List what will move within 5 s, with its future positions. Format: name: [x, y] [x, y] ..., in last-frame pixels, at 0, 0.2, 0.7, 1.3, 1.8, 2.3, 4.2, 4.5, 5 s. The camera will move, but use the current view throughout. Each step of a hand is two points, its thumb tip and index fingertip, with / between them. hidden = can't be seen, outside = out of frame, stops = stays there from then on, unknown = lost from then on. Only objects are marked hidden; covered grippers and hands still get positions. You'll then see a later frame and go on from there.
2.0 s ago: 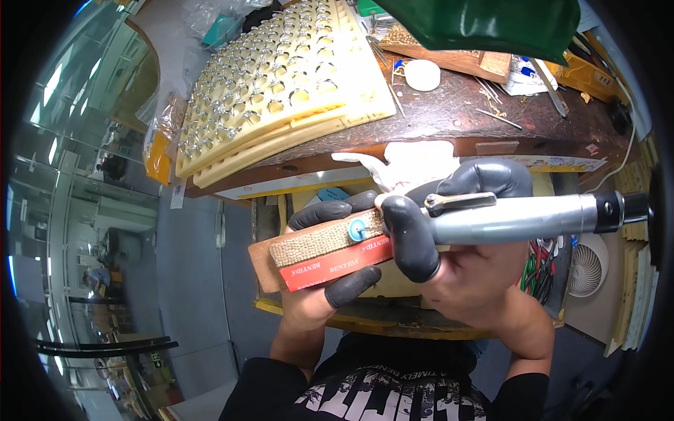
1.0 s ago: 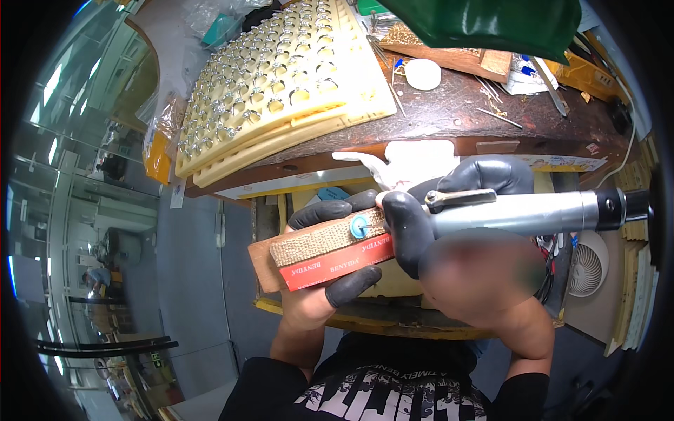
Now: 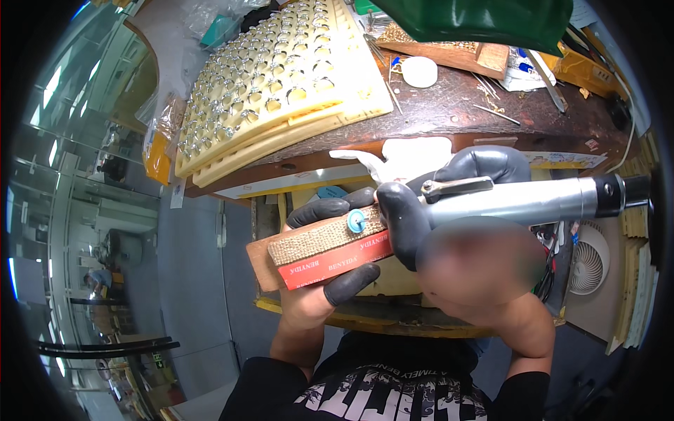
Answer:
silver rotary handpiece with blue polishing wheel: [503, 204] [504, 204] [502, 200] [501, 197] [501, 198] [502, 198] [493, 193] [501, 187] [517, 189]
right hand: [391, 206]/[399, 202] [392, 204]/[404, 203] [388, 205]/[401, 197] [390, 198]/[408, 191] [389, 199]/[411, 189] [390, 201]/[407, 192] [395, 234]/[412, 181] [403, 227]/[420, 178] [416, 223]/[429, 172]

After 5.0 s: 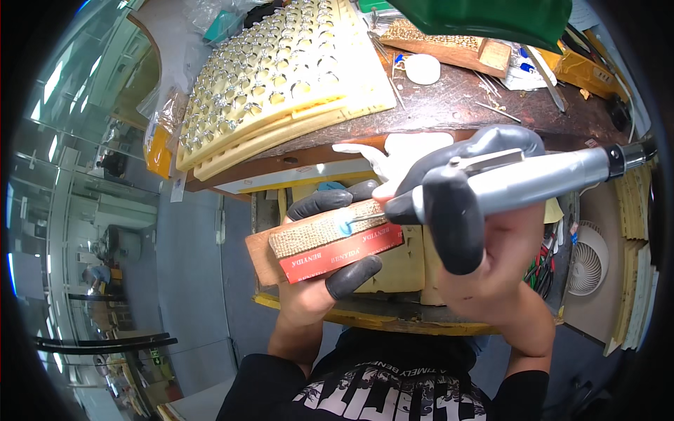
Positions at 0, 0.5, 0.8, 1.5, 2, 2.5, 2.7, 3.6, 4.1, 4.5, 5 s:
silver rotary handpiece with blue polishing wheel: [516, 182] [515, 179] [513, 181] [503, 186] [501, 190] [502, 192] [501, 193] [505, 192] [498, 194] [499, 187] [495, 185]
right hand: [416, 215]/[429, 165] [429, 193]/[450, 162] [419, 189]/[445, 162] [404, 193]/[401, 206] [398, 200]/[402, 201] [400, 196]/[404, 204] [403, 199]/[403, 207] [403, 198]/[407, 206] [409, 192]/[411, 194] [398, 199]/[402, 193] [396, 196]/[403, 183]

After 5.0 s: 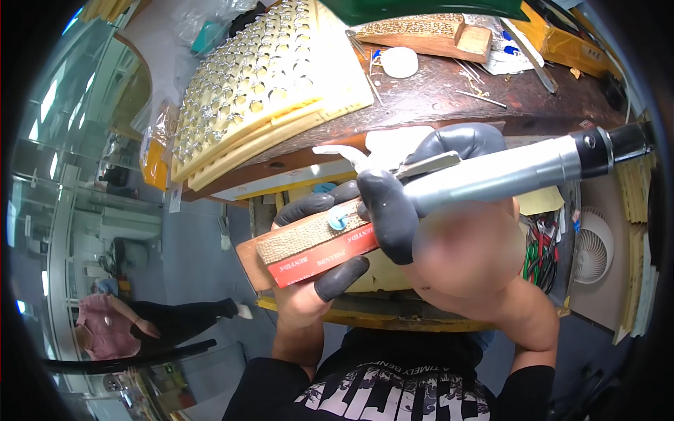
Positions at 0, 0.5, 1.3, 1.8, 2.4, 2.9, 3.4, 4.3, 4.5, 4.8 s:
silver rotary handpiece with blue polishing wheel: [479, 177] [475, 173] [491, 168] [499, 142] [486, 159] [494, 150] [470, 165] [473, 167] [483, 162] [502, 144]
wooden block with gold chains and red tape: [315, 241] [315, 243] [314, 242] [311, 248] [311, 258] [310, 252] [309, 254] [311, 258] [310, 255] [311, 243]
left hand: [357, 277]/[317, 202] [354, 274]/[314, 203] [355, 275]/[313, 201] [369, 267]/[316, 196] [371, 274]/[308, 203] [369, 271]/[311, 199] [370, 272]/[316, 202] [373, 274]/[325, 204] [371, 273]/[318, 203] [360, 263]/[324, 199]
right hand: [375, 195]/[382, 181] [370, 194]/[384, 179] [377, 200]/[382, 171] [450, 166]/[435, 121] [425, 195]/[418, 121] [441, 173]/[425, 118] [408, 205]/[405, 135] [402, 202]/[400, 140] [416, 195]/[408, 135] [451, 158]/[434, 117]

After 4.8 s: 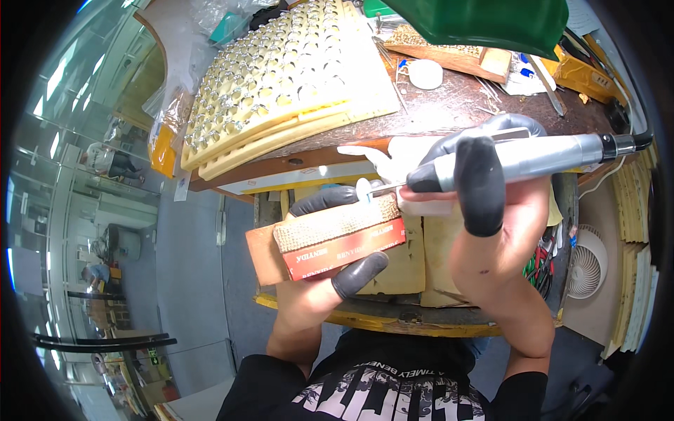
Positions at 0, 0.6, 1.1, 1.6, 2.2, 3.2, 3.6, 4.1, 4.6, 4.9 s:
silver rotary handpiece with blue polishing wheel: [521, 159] [543, 149] [522, 158] [512, 171] [526, 211] [517, 213] [516, 218] [513, 208] [517, 189] [507, 183]
wooden block with gold chains and red tape: [329, 239] [328, 229] [327, 237] [328, 247] [333, 252] [344, 263] [342, 265] [343, 266] [334, 238] [330, 231]
left hand: [376, 262]/[344, 196] [383, 260]/[350, 187] [388, 258]/[354, 188] [386, 263]/[354, 195] [381, 260]/[365, 196] [375, 264]/[367, 209] [374, 262]/[367, 210] [372, 265]/[372, 212] [383, 256]/[364, 194] [377, 258]/[356, 185]
right hand: [480, 167]/[462, 129] [524, 151]/[500, 114] [478, 149]/[469, 133] [431, 173]/[441, 176] [443, 228]/[463, 196] [445, 228]/[470, 199] [449, 227]/[472, 196] [449, 217]/[462, 192] [471, 183]/[478, 162] [451, 183]/[453, 173]

